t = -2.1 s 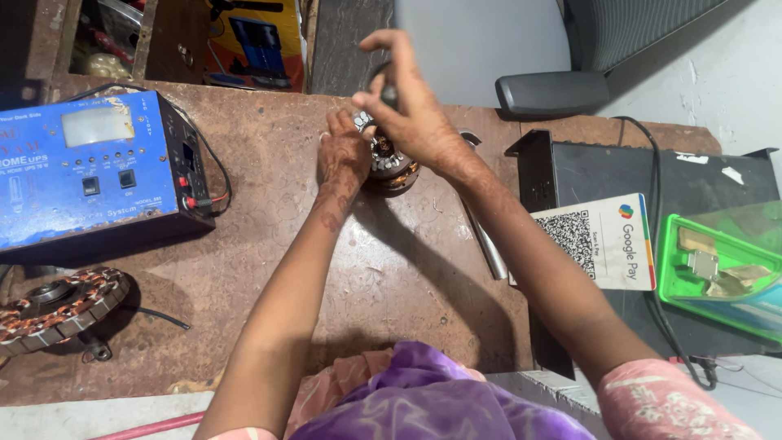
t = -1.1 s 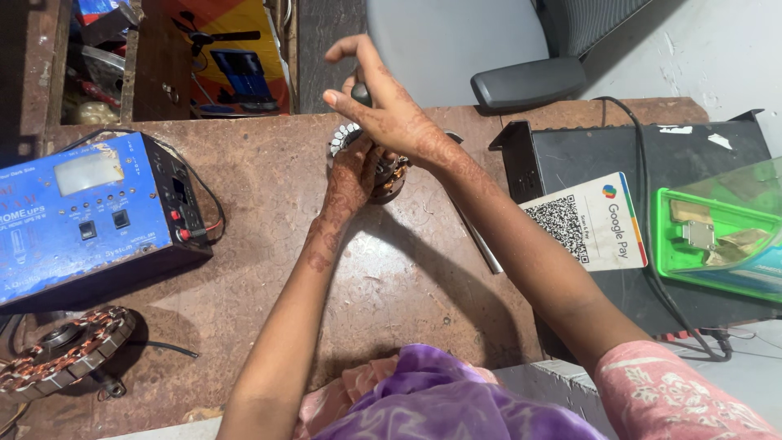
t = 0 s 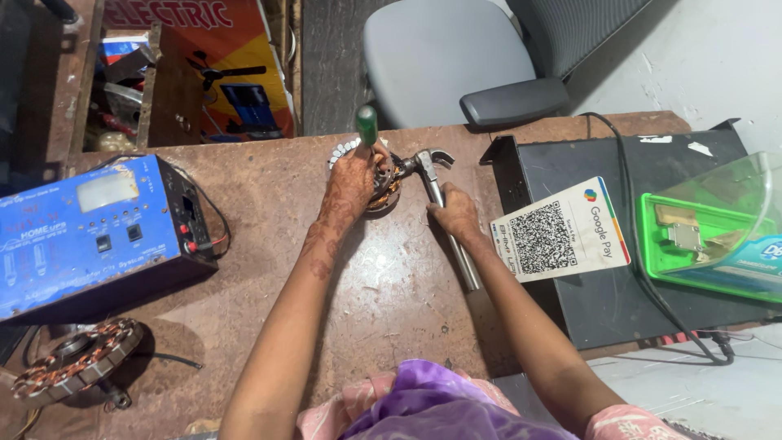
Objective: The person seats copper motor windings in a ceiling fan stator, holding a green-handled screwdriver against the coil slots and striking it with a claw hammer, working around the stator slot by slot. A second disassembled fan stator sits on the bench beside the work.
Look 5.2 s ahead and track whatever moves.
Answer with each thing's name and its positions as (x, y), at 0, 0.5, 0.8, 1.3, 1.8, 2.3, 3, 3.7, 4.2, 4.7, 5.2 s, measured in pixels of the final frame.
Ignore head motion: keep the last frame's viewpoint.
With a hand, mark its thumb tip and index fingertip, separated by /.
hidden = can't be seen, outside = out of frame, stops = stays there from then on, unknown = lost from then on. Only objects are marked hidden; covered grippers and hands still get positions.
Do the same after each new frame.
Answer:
steel claw hammer: (440, 208) (442, 215) (444, 220) (454, 221) hidden hidden (496, 59) (417, 136) (428, 103) (505, 98) (400, 171)
green-handled screwdriver: (368, 132) (380, 141) (367, 136) (370, 131) (381, 128) (377, 135) (381, 136) (385, 149) (382, 155) (387, 156) (382, 146)
left hand: (375, 156)/(386, 153) (376, 162)/(387, 156) (373, 154)/(387, 159) (374, 150)/(389, 159) (384, 146)/(393, 154) (379, 145)/(389, 160) (375, 148)/(388, 175) (381, 159)/(391, 162) (377, 176)/(383, 170) (383, 173)/(387, 157) (375, 159)/(390, 169)
right hand: (426, 204)/(439, 195) (429, 186)/(441, 192) (428, 181)/(441, 193) (427, 189)/(423, 187) (450, 165)/(456, 130) (452, 126)/(442, 85) (504, 106)/(509, 50) (470, 153)/(462, 124) (481, 194)/(481, 148) (495, 160)/(501, 114) (464, 162)/(470, 116)

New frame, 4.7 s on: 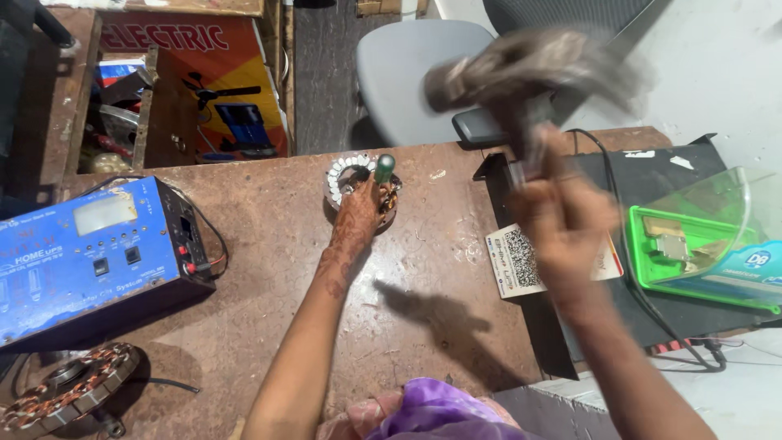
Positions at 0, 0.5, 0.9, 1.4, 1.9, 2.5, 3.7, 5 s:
steel claw hammer: (532, 141) (441, 166) (447, 154) (419, 183) (443, 166) (491, 149) (432, 223) (463, 204)
left hand: (380, 191)/(384, 175) (373, 177)/(386, 186) (370, 181)/(375, 170) (374, 188)/(378, 173) (376, 177)/(379, 172) (368, 187)/(377, 172) (384, 195)/(379, 192) (374, 199)/(382, 194)
right hand: (494, 179)/(498, 135) (464, 181)/(468, 138) (454, 181)/(450, 157) (436, 197)/(430, 175) (453, 182)/(447, 146) (482, 180)/(482, 149) (423, 214)/(422, 199) (465, 222)/(450, 215)

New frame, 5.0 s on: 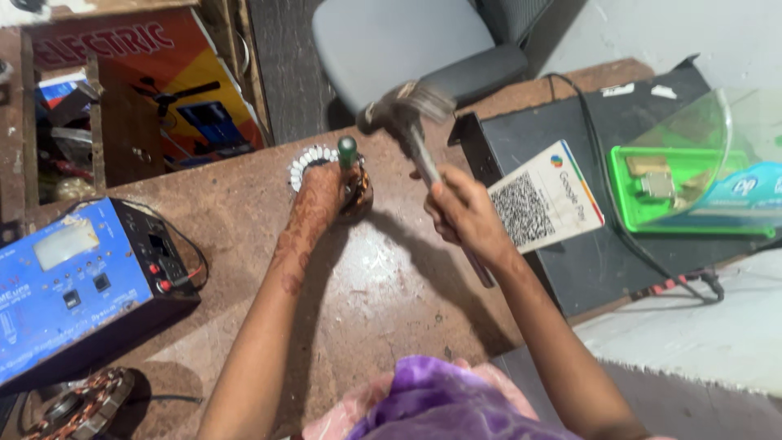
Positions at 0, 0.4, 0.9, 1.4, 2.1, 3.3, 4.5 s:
steel claw hammer: (429, 171) (454, 128) (458, 114) (441, 164) (438, 199) (445, 200) (444, 197)
green-handled screwdriver: (347, 156) (354, 158) (353, 152) (316, 116) (256, 154) (343, 136) (357, 229)
left hand: (346, 179)/(353, 173) (352, 170)/(353, 172) (352, 172)/(354, 166) (341, 137)/(350, 143) (287, 156)/(297, 159) (370, 176)/(330, 146) (344, 174)/(350, 183)
right hand: (433, 190)/(419, 185) (457, 170)/(455, 118) (459, 162)/(457, 108) (444, 171)/(441, 143) (437, 194)/(436, 175) (434, 208)/(445, 185) (434, 205)/(442, 182)

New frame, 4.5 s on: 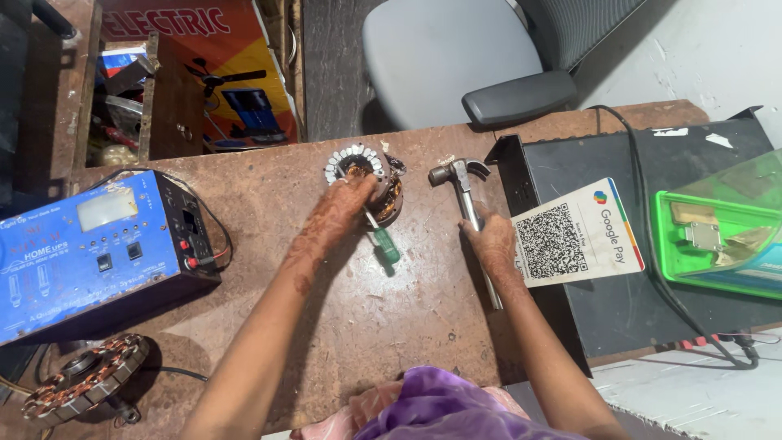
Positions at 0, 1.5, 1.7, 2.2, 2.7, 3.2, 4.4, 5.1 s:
steel claw hammer: (470, 218) (471, 217) (470, 217) (470, 217) (469, 218) (462, 229) (463, 176) (547, 154)
green-handled screwdriver: (381, 238) (352, 148) (354, 151) (383, 170) (384, 161) (357, 155) (399, 157) (410, 161)
left hand: (377, 182)/(381, 192) (376, 169)/(386, 169) (377, 173)/(386, 175) (389, 182)/(388, 172) (388, 182)/(391, 171) (383, 177)/(387, 176) (398, 181)/(399, 173) (396, 172)/(399, 170)
right hand: (459, 223)/(471, 202) (461, 223)/(472, 205) (460, 223)/(475, 203) (459, 224)/(475, 207) (457, 189)/(456, 208) (452, 205)/(452, 219) (466, 182)/(466, 199) (509, 198)/(493, 191)

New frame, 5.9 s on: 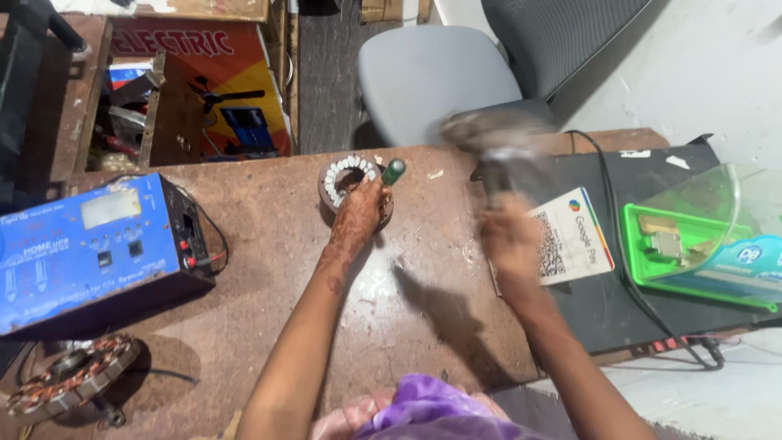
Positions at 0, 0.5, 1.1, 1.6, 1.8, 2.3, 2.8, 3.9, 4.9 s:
steel claw hammer: (501, 183) (456, 180) (546, 129) (467, 208) (456, 231) (452, 255) (440, 246) (493, 127) (437, 169)
green-handled screwdriver: (391, 175) (390, 180) (387, 170) (373, 165) (373, 165) (373, 165) (324, 152) (394, 158) (380, 161)
left hand: (379, 187)/(383, 176) (381, 194)/(377, 178) (373, 193)/(378, 176) (354, 172)/(349, 145) (348, 166)/(331, 144) (334, 172)/(313, 169) (361, 191)/(348, 151) (379, 186)/(388, 162) (376, 188)/(378, 176)
right hand: (497, 192)/(486, 214) (467, 192)/(463, 217) (556, 188)/(526, 200) (473, 209)/(458, 231) (455, 217)/(447, 236) (443, 244)/(445, 253) (436, 237)/(430, 252) (493, 160)/(480, 161) (452, 174)/(456, 193)

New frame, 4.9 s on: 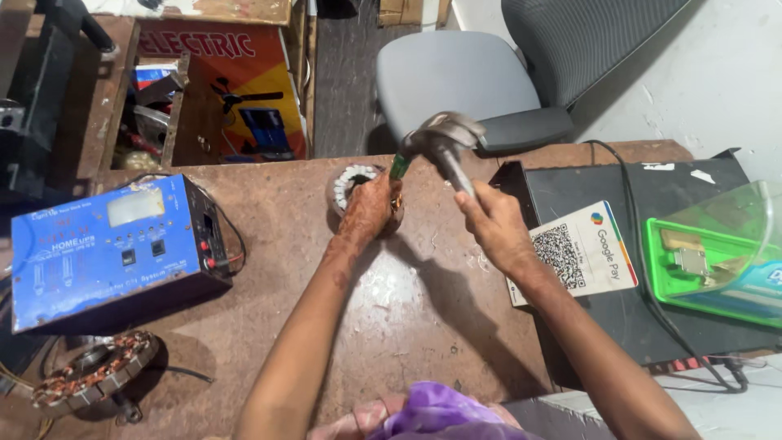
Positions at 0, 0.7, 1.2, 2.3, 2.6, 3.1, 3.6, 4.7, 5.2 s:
steel claw hammer: (459, 180) (510, 156) (472, 172) (513, 137) (455, 194) (462, 151) (484, 171) (425, 178) (411, 179)
green-handled screwdriver: (398, 167) (393, 167) (397, 172) (382, 168) (378, 168) (386, 167) (387, 168) (387, 166) (378, 166)
left hand: (394, 195)/(396, 183) (387, 182)/(392, 176) (390, 185)/(390, 179) (380, 189)/(385, 176) (375, 187)/(381, 177) (379, 192)/(385, 178) (381, 188)/(386, 179) (380, 186)/(384, 180) (380, 178)/(383, 172)
right hand: (475, 186)/(478, 204) (474, 176)/(483, 201) (474, 182)/(483, 210) (512, 168)/(509, 190) (451, 203)/(454, 219) (467, 159)/(462, 183) (481, 178)/(478, 204) (425, 187)/(429, 205) (410, 187)/(415, 205)

